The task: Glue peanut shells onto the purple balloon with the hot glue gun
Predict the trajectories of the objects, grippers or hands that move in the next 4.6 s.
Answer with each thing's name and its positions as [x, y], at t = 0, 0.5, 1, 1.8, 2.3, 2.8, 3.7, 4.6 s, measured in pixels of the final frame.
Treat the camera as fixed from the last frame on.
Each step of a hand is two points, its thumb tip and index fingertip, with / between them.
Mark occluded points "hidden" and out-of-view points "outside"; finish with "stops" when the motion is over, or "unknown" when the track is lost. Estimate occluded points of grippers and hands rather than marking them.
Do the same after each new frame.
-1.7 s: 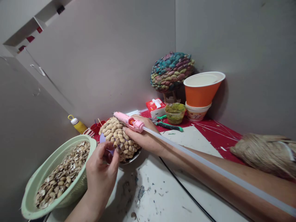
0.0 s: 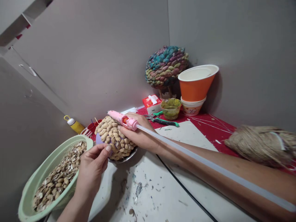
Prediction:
peanut shell half: [111, 147] [112, 148] [115, 151] [112, 145] [112, 145] [112, 144] [111, 145] [104, 195]
left hand: [112, 146]/[109, 148] [110, 150]/[108, 149] [113, 158]/[113, 150] [113, 150]/[109, 144] [113, 150]/[109, 145] [112, 150]/[108, 144] [112, 151]/[108, 146] [102, 195]/[101, 187]
right hand: [123, 127]/[128, 129] [123, 127]/[127, 129] [123, 128]/[127, 129] [123, 127]/[127, 129] [123, 127]/[128, 129] [123, 128]/[128, 129] [123, 128]/[127, 130] [109, 137]/[110, 139]

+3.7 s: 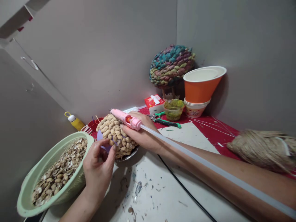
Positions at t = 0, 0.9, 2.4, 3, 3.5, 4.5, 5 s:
pink hot glue gun: [126, 120] [123, 120] [150, 198] [150, 194] [157, 208] outside [161, 212]
peanut shell half: [112, 142] [106, 192] [130, 219] [129, 220] [119, 200] [118, 197] [119, 189]
left hand: [113, 148]/[109, 143] [103, 192]/[103, 184] outside/[128, 212] outside/[126, 212] [115, 204]/[118, 194] [118, 201]/[119, 193] [119, 192]/[119, 187]
right hand: [125, 126]/[130, 128] [112, 134]/[113, 136] [130, 219]/[139, 212] [129, 216]/[140, 213] [138, 221]/[158, 221] outside [140, 211]/[155, 217]

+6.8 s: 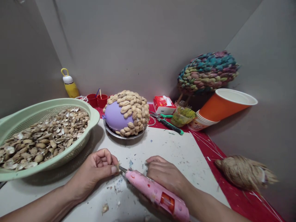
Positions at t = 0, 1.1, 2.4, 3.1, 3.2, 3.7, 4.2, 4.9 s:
right hand: [148, 177]/[154, 187] [146, 177]/[157, 189] [148, 177]/[156, 189] [149, 178]/[158, 191] [149, 178]/[158, 191] [149, 178]/[157, 191] [150, 180]/[158, 193] [149, 177]/[160, 194]

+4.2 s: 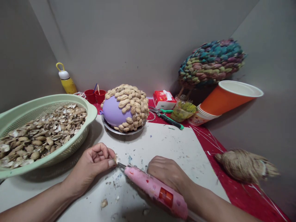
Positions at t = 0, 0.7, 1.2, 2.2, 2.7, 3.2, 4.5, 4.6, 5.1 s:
pink hot glue gun: [156, 191] [155, 191] [154, 192] [159, 182] [213, 91] [153, 84] [155, 86] [155, 85] [148, 90]
peanut shell half: [116, 160] [117, 161] [117, 160] [115, 159] [110, 155] [127, 114] [135, 113] [134, 114] [131, 112]
left hand: [115, 161]/[104, 160] [118, 163]/[106, 162] [117, 160]/[105, 160] [115, 159]/[103, 158] [109, 157]/[93, 159] [125, 121]/[124, 121] [130, 115]/[133, 114] [130, 115]/[133, 114] [127, 116]/[130, 113]
right hand: [148, 175]/[157, 188] [148, 173]/[159, 188] [146, 175]/[155, 187] [154, 168]/[164, 183] [185, 95]/[175, 97] [140, 86]/[139, 92] [147, 89]/[144, 92] [146, 89]/[145, 94] [135, 100]/[139, 93]

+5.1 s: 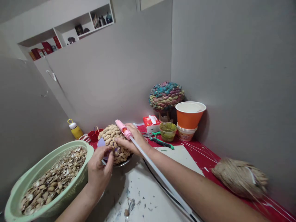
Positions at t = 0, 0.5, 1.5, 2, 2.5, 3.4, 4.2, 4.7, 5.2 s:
pink hot glue gun: [124, 130] [124, 132] [121, 136] [121, 137] [121, 137] [123, 134] [122, 137] stops
left hand: [111, 153]/[112, 150] [109, 149]/[105, 146] [110, 148]/[105, 145] [110, 150]/[105, 143] [111, 149]/[104, 141] [109, 149]/[102, 138] [109, 148]/[104, 136] [111, 147]/[104, 136] [110, 149]/[104, 136]
right hand: [116, 140]/[120, 133] [115, 141]/[118, 134] [113, 145]/[117, 136] [113, 146]/[117, 137] [112, 147]/[117, 138] [114, 141]/[120, 136] [114, 146]/[118, 138] stops

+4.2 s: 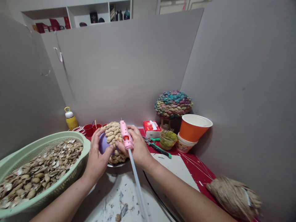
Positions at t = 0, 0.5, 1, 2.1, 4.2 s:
pink hot glue gun: [126, 135] [125, 135] [125, 135] [126, 135] [149, 124]
purple balloon covered in peanut shells: [115, 142] [115, 143] [114, 143] [114, 143] [117, 150]
left hand: [110, 144]/[106, 130] [113, 143]/[107, 131] [111, 145]/[106, 131] [111, 146]/[107, 131] [64, 155]/[83, 143]
right hand: [116, 144]/[121, 135] [115, 144]/[121, 135] [115, 144]/[121, 135] [115, 143]/[121, 135] [138, 121]/[137, 125]

